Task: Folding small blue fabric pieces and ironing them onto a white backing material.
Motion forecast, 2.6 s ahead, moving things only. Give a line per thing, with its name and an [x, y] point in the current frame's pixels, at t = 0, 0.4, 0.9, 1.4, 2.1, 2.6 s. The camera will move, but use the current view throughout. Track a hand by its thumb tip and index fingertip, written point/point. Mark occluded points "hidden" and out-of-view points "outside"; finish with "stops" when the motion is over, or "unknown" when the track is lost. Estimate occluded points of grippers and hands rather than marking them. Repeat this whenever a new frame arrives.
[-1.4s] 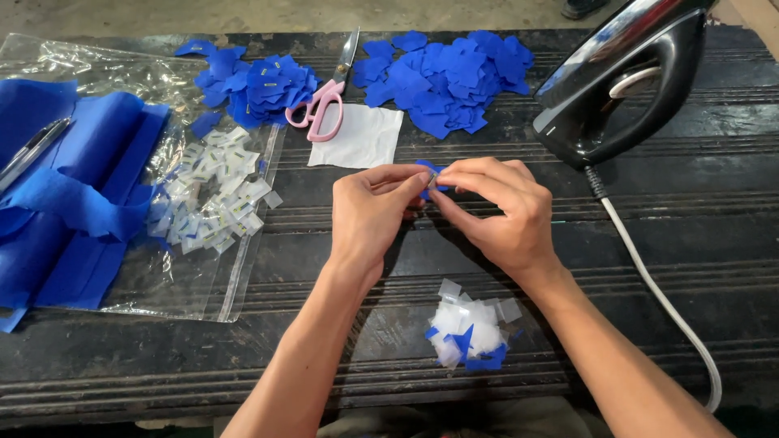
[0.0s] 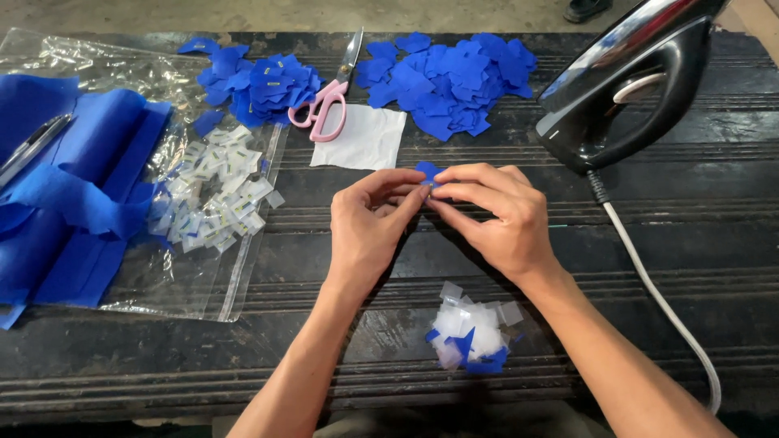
small translucent label: [431, 187] [447, 167] [428, 174] [422, 181] stops
left hand: [423, 191]/[425, 177] [410, 177]/[417, 160] [413, 194]/[416, 176] [417, 198]/[415, 176] [420, 197]/[414, 174] [424, 193]/[418, 174]
right hand: [431, 194]/[431, 197] [445, 175]/[447, 174] [434, 181]/[432, 171] [427, 190]/[428, 174] [428, 187]/[427, 161] [427, 188]/[429, 159]

